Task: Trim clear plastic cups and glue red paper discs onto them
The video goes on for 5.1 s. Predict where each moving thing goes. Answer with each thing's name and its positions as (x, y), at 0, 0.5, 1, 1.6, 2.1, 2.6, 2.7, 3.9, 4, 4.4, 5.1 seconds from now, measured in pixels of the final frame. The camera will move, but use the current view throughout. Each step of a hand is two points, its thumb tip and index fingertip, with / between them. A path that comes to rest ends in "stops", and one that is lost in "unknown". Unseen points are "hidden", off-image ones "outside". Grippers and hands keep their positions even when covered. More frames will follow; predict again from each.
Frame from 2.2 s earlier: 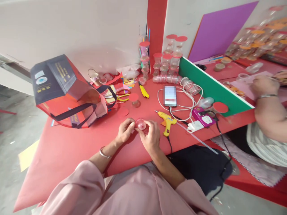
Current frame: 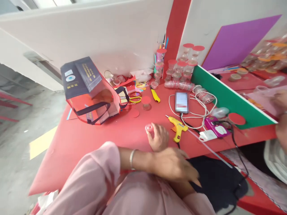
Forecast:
clear plastic cup with a hole: (149, 128) (148, 127) (149, 126) (137, 119) (137, 118) (134, 120) stops
left hand: (195, 189)/(190, 183) (130, 123)/(132, 128) (121, 110)/(121, 108) (122, 112)/(123, 110) (135, 125)/(134, 114) (137, 124)/(135, 115) (137, 124)/(134, 115) (133, 123)/(136, 116) stops
right hand: (148, 131)/(152, 123) (151, 133)/(149, 126) (148, 130)/(152, 121) (134, 122)/(139, 112) (134, 122)/(139, 113) (135, 124)/(137, 112) (135, 124)/(137, 113) (136, 125)/(135, 115) stops

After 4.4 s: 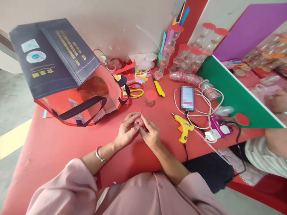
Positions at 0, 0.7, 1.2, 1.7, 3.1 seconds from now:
clear plastic cup with a hole: (139, 122) (138, 123) (138, 123) (138, 123) (133, 122)
left hand: (140, 126)/(142, 115) (140, 126)/(142, 115) (139, 125)/(142, 115) (140, 126)/(142, 115) (130, 117)/(135, 123)
right hand: (141, 126)/(141, 115) (141, 126)/(140, 115) (141, 126)/(140, 116) (141, 126)/(141, 116) (138, 127)/(137, 123)

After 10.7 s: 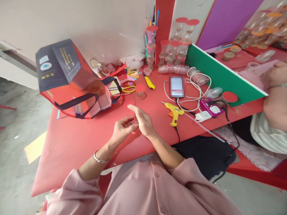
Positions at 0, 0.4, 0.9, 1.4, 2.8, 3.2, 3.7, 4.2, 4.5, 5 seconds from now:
clear plastic cup with a hole: (135, 120) (141, 125) (142, 121) hidden (146, 120) stops
left hand: (138, 125)/(137, 118) (139, 124)/(140, 122) (141, 118)/(145, 117) (164, 133)/(165, 116) (138, 120)/(136, 117) (134, 118)/(131, 121) (135, 107)/(131, 101) (133, 106)/(131, 100) stops
right hand: (137, 109)/(129, 105) (145, 109)/(133, 104) (141, 125)/(143, 111) (141, 123)/(142, 116) (151, 133)/(149, 132) (151, 133)/(157, 142) (153, 131)/(155, 138) (151, 131)/(153, 136) (150, 131)/(151, 135) (149, 131)/(150, 136)

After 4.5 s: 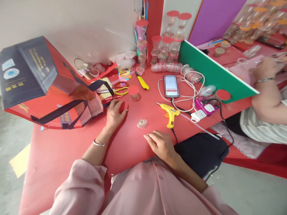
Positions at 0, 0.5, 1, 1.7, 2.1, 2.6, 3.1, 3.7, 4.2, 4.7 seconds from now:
clear plastic cup with a hole: (143, 124) (143, 124) (143, 124) (137, 116) (131, 107) stops
left hand: (127, 109)/(124, 102) (126, 109)/(125, 103) (127, 109)/(124, 104) (125, 109)/(124, 104) (120, 108)/(121, 104) (118, 109)/(119, 115) (144, 78)/(142, 79) (157, 68)/(156, 65) (154, 65)/(155, 65) (150, 85)/(152, 69)
right hand: (147, 136)/(148, 141) (145, 137)/(147, 141) (146, 133)/(146, 133) (135, 118)/(135, 106) (132, 109)/(130, 98) (132, 97)/(139, 104) (163, 66)/(162, 64) (160, 68)/(160, 64) (161, 69)/(160, 65) unknown

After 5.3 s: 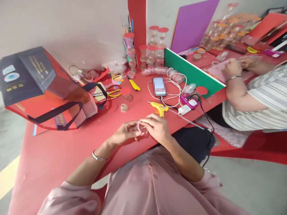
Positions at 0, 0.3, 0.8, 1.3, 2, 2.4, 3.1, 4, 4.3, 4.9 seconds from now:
clear plastic cup with a pink rim: (142, 127) (142, 127) (136, 124) (138, 127) (133, 122) (135, 125) (134, 120) (132, 120) stops
left hand: (141, 133)/(144, 125) (139, 128)/(143, 127) (139, 127)/(140, 124) (134, 126)/(139, 123) (128, 118)/(137, 117) (129, 119)/(136, 122) (132, 126)/(138, 114) (129, 118)/(135, 116) (129, 118)/(137, 117) (128, 117)/(137, 119)
right hand: (142, 123)/(139, 121) (141, 122)/(140, 120) (141, 120)/(141, 125) (137, 122)/(137, 120) (143, 128)/(141, 128) (137, 119)/(137, 120) (137, 118)/(141, 129) (140, 124)/(138, 126) stops

